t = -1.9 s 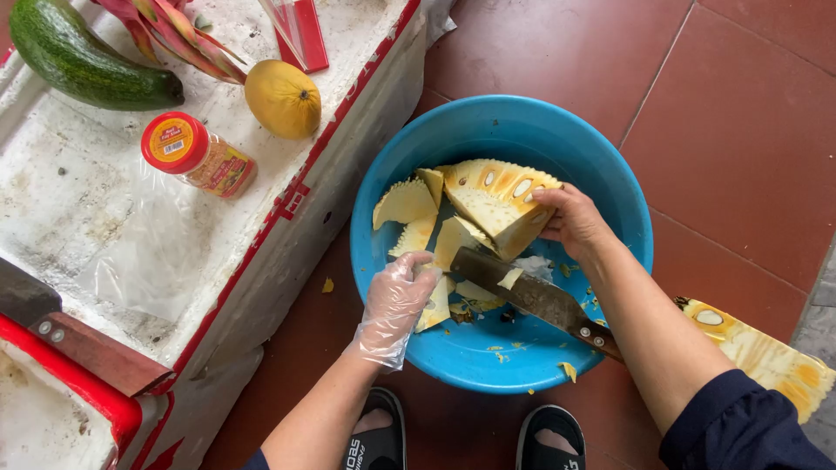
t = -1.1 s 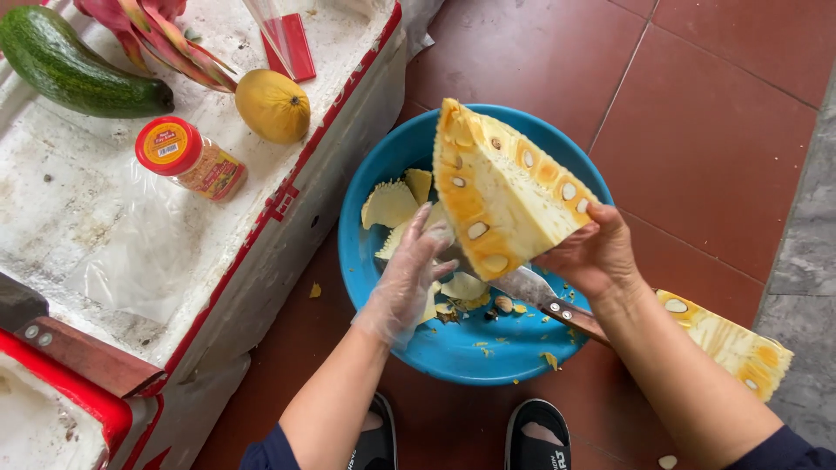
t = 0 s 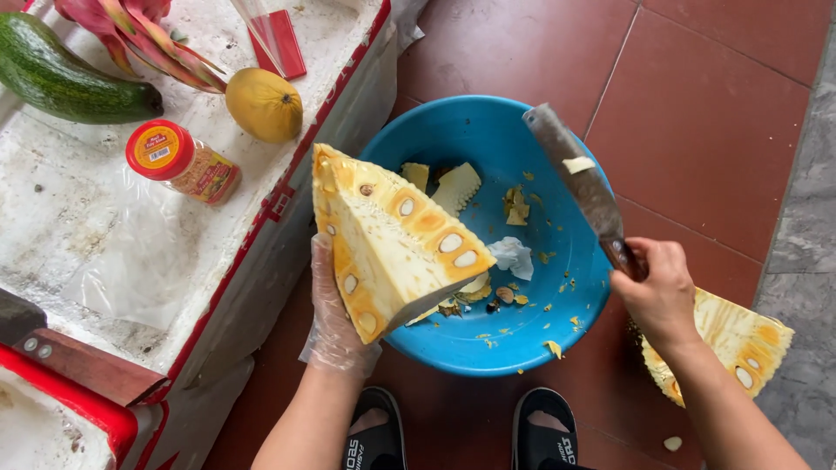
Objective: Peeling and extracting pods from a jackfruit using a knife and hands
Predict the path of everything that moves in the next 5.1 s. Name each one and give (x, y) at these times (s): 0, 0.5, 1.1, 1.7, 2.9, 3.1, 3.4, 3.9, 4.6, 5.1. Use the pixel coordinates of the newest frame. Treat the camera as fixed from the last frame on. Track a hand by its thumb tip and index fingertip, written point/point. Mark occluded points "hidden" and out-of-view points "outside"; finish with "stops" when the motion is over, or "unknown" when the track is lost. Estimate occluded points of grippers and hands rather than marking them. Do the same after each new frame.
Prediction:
peeled jackfruit wedge: (389, 243) (429, 279) (401, 296) (383, 286) (435, 301) (444, 308) (418, 284) (438, 290) (432, 272) (424, 275)
larger crumpled white tissue: (512, 256) (512, 256) (512, 256) (522, 221) (463, 248) (430, 249) (455, 305) (443, 253) (432, 337) (439, 312)
left hand: (320, 240)/(367, 215) (352, 269)/(424, 243) (327, 285)/(399, 259) (316, 262)/(372, 255) (379, 263)/(427, 262) (390, 261)/(436, 262) (370, 251)/(421, 249) (386, 262)/(437, 254) (409, 262)/(447, 263) (398, 253)/(434, 252)
right hand: (620, 274)/(630, 245) (464, 289)/(433, 264) (500, 217)/(496, 149) (542, 223)/(539, 211) (480, 253)/(478, 246) (447, 253)/(443, 245) (466, 313)/(449, 311) (472, 253)/(455, 255) (447, 336)/(441, 347) (471, 290)/(455, 311)

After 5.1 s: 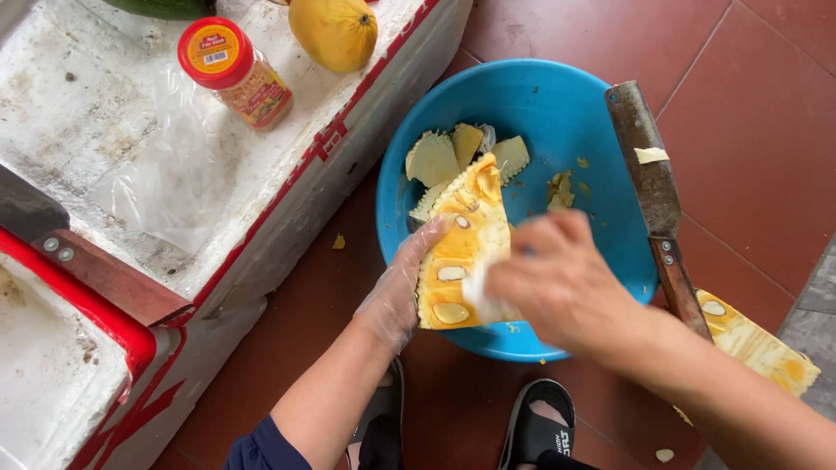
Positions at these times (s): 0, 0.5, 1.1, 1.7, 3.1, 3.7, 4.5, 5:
peeled jackfruit wedge: (465, 248) (436, 233) (435, 233) (437, 237) (426, 239) (429, 244) (439, 189) (372, 178)
large wooden-handled knife: (656, 196) (656, 196) (656, 196) (656, 196) (656, 196) (656, 196) (751, 229) (551, 308)
larger crumpled white tissue: (482, 289) (561, 216) (554, 236) stops
left hand: (445, 220)/(478, 225) (406, 204)/(429, 208) (389, 211)/(426, 209) (392, 214)/(431, 213) (376, 214)/(415, 213) (378, 221)/(417, 219) (405, 179)/(422, 161) (300, 178)/(336, 122)
right hand: (522, 272)/(500, 291) (580, 229)/(573, 204) (660, 203)/(615, 206) (695, 239)/(672, 196) (651, 153)/(650, 152) (637, 252)/(673, 203) (675, 305)/(706, 230) (578, 350)/(541, 304)

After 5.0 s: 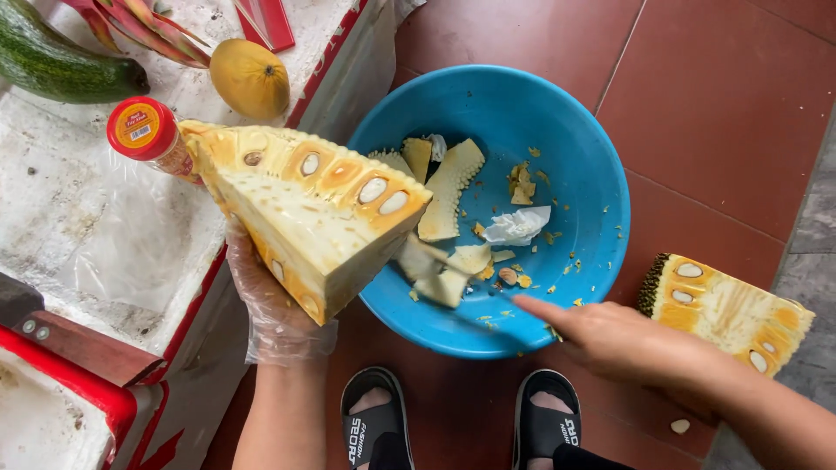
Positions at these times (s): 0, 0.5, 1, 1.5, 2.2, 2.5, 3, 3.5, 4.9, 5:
peeled jackfruit wedge: (311, 211) (318, 222) (376, 220) (322, 244) (428, 185) (455, 198) (447, 230) (467, 232) (473, 222) (471, 218)
large wooden-handled knife: (490, 307) (503, 254) (600, 245) (467, 237) (563, 219) (535, 239) (524, 264) (568, 259) (516, 281) (514, 276)
left hand: (230, 227)/(272, 165) (247, 203)/(282, 185) (345, 211)/(357, 201) (276, 231)/(307, 203) (409, 175)/(408, 166) (456, 185)/(395, 156) (460, 171)/(418, 144) (459, 171)/(439, 162) (482, 154)/(455, 152) (482, 153)/(455, 153)
right hand: (559, 338)/(518, 298) (551, 288)/(512, 246) (617, 301)/(599, 230) (517, 280)/(480, 244) (594, 287)/(576, 218) (568, 296)/(546, 236) (555, 314)/(533, 271) (584, 306)/(563, 207) (528, 336)/(525, 248) (528, 330)/(523, 242)

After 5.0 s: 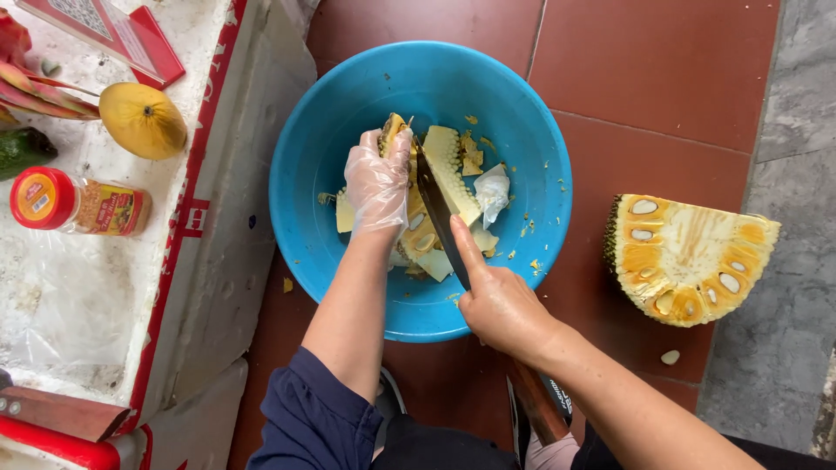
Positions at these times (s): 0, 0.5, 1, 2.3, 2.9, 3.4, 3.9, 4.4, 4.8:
peeled jackfruit wedge: (415, 198) (414, 190) (413, 181) (409, 152) (415, 157) (408, 153) (416, 164) (415, 167) (413, 177)
large wooden-handled knife: (452, 251) (456, 241) (454, 229) (451, 231) (448, 218) (452, 216) (440, 201) (441, 196) (496, 216)
left hand: (408, 133)/(386, 137) (409, 113)/(390, 123) (399, 102)/(382, 108) (388, 114)/(365, 101) (407, 123)/(381, 108) (400, 119)/(375, 110) (394, 132)/(377, 125) (394, 134)/(374, 129) (395, 121)/(364, 144)
right hand: (474, 301)/(455, 215) (486, 296)/(463, 214) (488, 290)/(461, 218) (491, 310)/(463, 239) (481, 288)/(457, 225) (483, 271)/(463, 206) (479, 264)/(447, 206) (484, 250)/(449, 191) (520, 242)/(496, 179)

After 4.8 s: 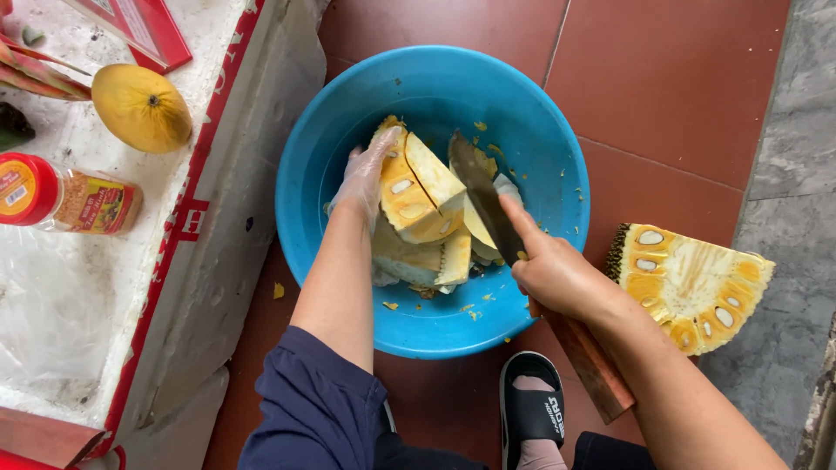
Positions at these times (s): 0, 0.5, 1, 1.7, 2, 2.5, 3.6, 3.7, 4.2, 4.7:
peeled jackfruit wedge: (418, 185) (416, 221) (421, 190) (399, 182) (420, 241) (428, 258) (437, 251) stops
large wooden-handled knife: (504, 235) (508, 296) (496, 256) (469, 237) (508, 286) (500, 303) (485, 260) (483, 258) (469, 250) (467, 262)
left hand: (408, 126)/(368, 146) (400, 177)/(379, 176) (448, 239)/(400, 194) (368, 192)/(369, 153) (410, 247)/(386, 204) (395, 203)/(381, 202) (419, 190)/(396, 180) (421, 192)/(398, 180) (431, 192)/(408, 183) (434, 189)/(411, 179)
right hand: (528, 264)/(506, 196) (507, 335)/(515, 259) (491, 274)/(499, 208) (480, 273)/(461, 190) (516, 330)/(514, 243) (505, 346)/(493, 259) (508, 293)/(483, 220) (503, 287)/(477, 217) (491, 281)/(467, 217) (489, 300)/(468, 232)

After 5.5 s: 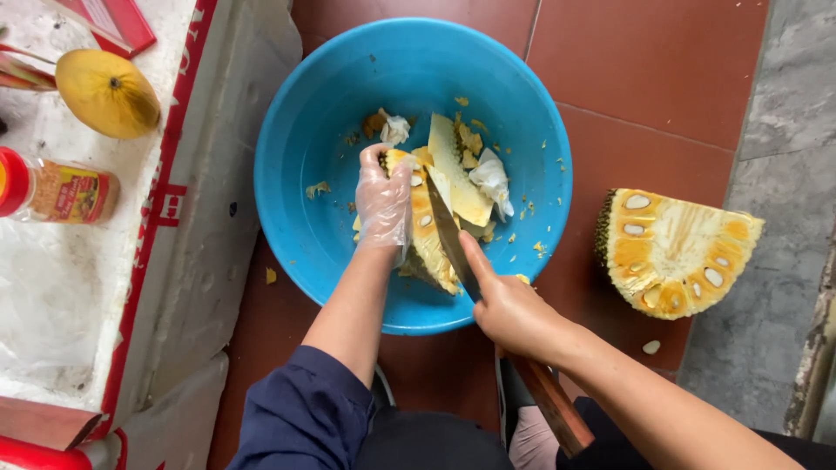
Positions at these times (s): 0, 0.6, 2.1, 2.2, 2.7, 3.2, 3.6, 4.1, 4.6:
peeled jackfruit wedge: (428, 222) (430, 218) (421, 218) (422, 216) (423, 220) (414, 221) (421, 217) (418, 211) (411, 225)
large wooden-handled knife: (458, 258) (465, 261) (442, 227) (432, 198) (443, 230) (458, 257) (438, 206) (436, 224) (461, 253)
left hand: (411, 160)/(390, 152) (416, 161)/(396, 153) (399, 163)/(378, 154) (399, 160)/(381, 153) (397, 163)/(380, 154) (390, 163)/(369, 154) (395, 162)/(377, 153) (399, 158)/(377, 151) (389, 165)/(365, 155)
right hand: (482, 308)/(463, 234) (494, 319)/(473, 248) (476, 303)/(454, 229) (462, 283)/(445, 212) (480, 307)/(459, 235) (513, 333)/(479, 263) (477, 286)/(451, 212) (462, 273)/(440, 207) (485, 306)/(464, 236)

